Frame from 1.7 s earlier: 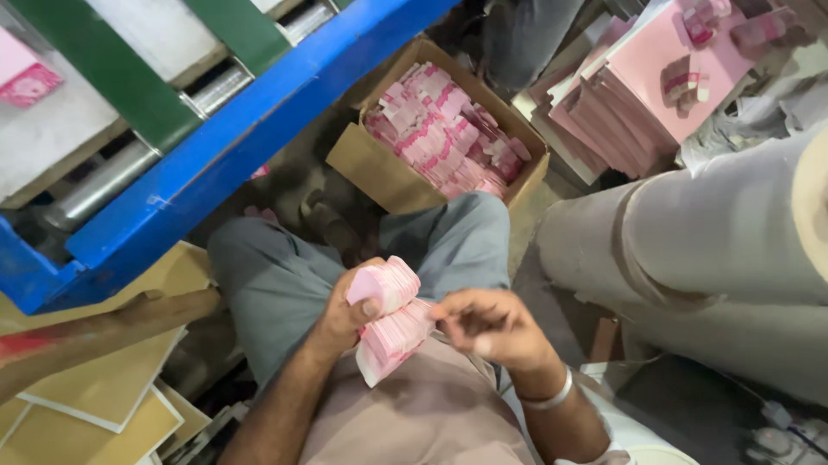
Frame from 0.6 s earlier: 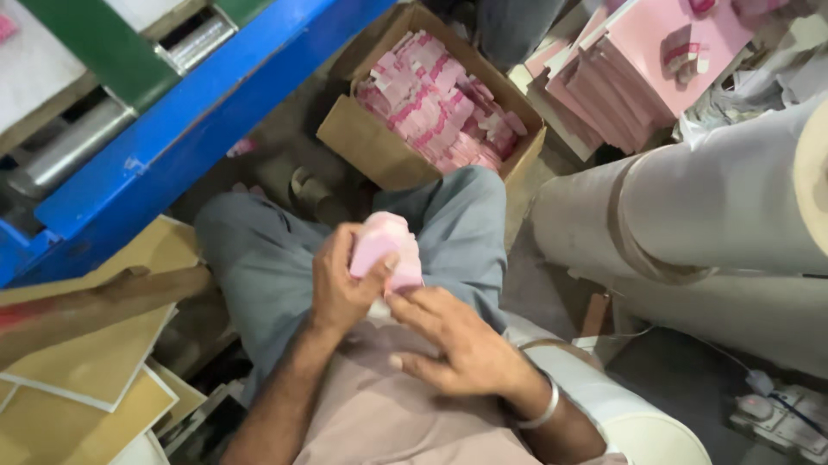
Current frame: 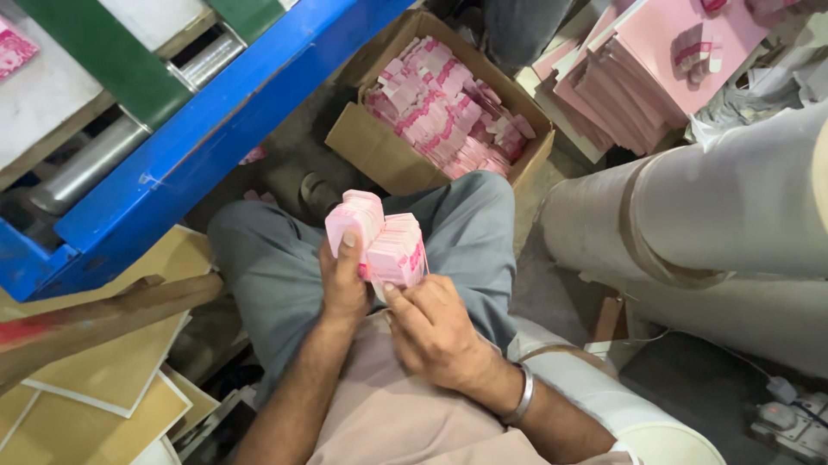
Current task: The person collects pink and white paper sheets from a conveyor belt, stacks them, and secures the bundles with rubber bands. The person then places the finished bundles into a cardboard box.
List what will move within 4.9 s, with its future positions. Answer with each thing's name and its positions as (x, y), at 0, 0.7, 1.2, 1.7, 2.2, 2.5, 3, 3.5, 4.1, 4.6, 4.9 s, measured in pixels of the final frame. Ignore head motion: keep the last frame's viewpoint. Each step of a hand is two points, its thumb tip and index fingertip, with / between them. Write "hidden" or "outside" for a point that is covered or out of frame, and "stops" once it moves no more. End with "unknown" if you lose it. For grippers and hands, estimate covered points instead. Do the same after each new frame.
bundle of pink and white paper sheets: (376, 242) (352, 229) (356, 218) (364, 216) (344, 207) (362, 232) (374, 244) outside outside outside outside
thin rubber band: (424, 262) (425, 253) (410, 275) (421, 271) hidden hidden hidden hidden hidden hidden hidden
left hand: (348, 235)/(362, 208) (371, 245)/(344, 195) (372, 226)/(340, 177) (391, 226)/(357, 182) (320, 197)/(325, 172) (331, 218)/(343, 197) (346, 249)/(352, 209) (270, 295)/(278, 219) (218, 46)/outside (227, 50)/outside (223, 23)/outside
right hand: (398, 320)/(385, 285) (406, 295)/(410, 280) (415, 320)/(415, 292) (430, 307)/(430, 289) (389, 326)/(379, 283) (417, 267)/(429, 216) (374, 270)/(396, 208) outside outside outside (239, 7)/outside

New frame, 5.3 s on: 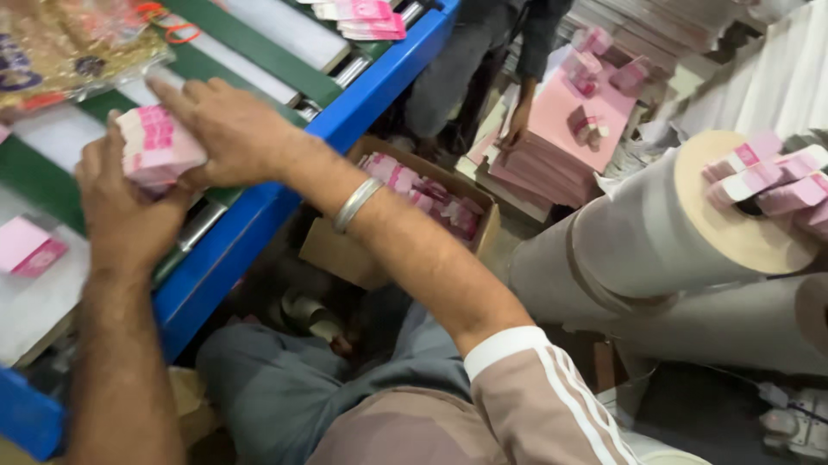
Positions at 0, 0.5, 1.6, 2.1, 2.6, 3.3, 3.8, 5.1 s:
bundle of pink and white paper sheets: (160, 146) (269, 202) hidden hidden hidden hidden hidden hidden
left hand: (195, 187)/(116, 124) (176, 206)/(74, 125) unknown
right hand: (189, 186)/(161, 91) (301, 243)/(325, 172) (600, 136)/(586, 146) (435, 267)/(429, 271) (446, 292)/(447, 283) (348, 331)/(354, 315) (337, 340)/(348, 329) (348, 338)/(362, 328)

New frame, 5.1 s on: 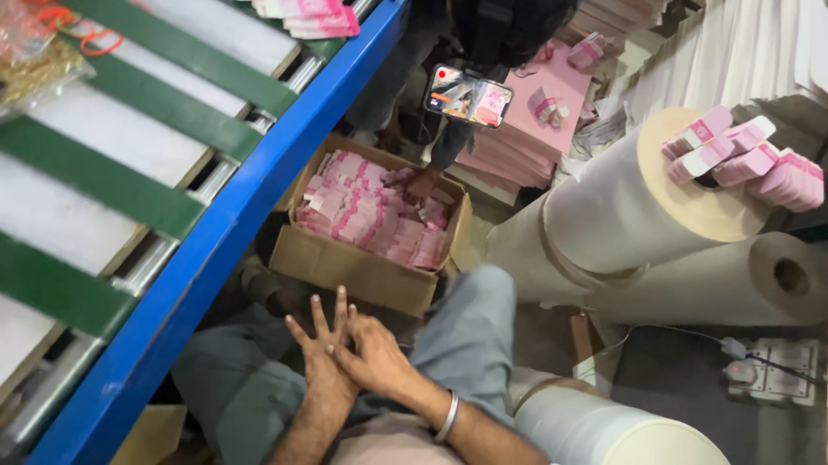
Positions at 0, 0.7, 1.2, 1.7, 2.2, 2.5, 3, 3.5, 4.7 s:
left hand: (359, 347)/(350, 305) (389, 318)/(381, 276) (412, 237)/(409, 203) (429, 222)/(431, 191) (426, 215)/(430, 183) (426, 214)/(430, 183) (428, 219)/(428, 184) (430, 214)/(432, 187) (430, 198)/(431, 195)
right hand: (331, 352)/(347, 339) (412, 304)/(419, 300) (449, 229)/(453, 207) (443, 225)/(442, 211) (446, 222)/(444, 203) (447, 224)/(446, 202) (449, 220)/(446, 200) (447, 219)/(447, 208) (445, 214)/(447, 202)

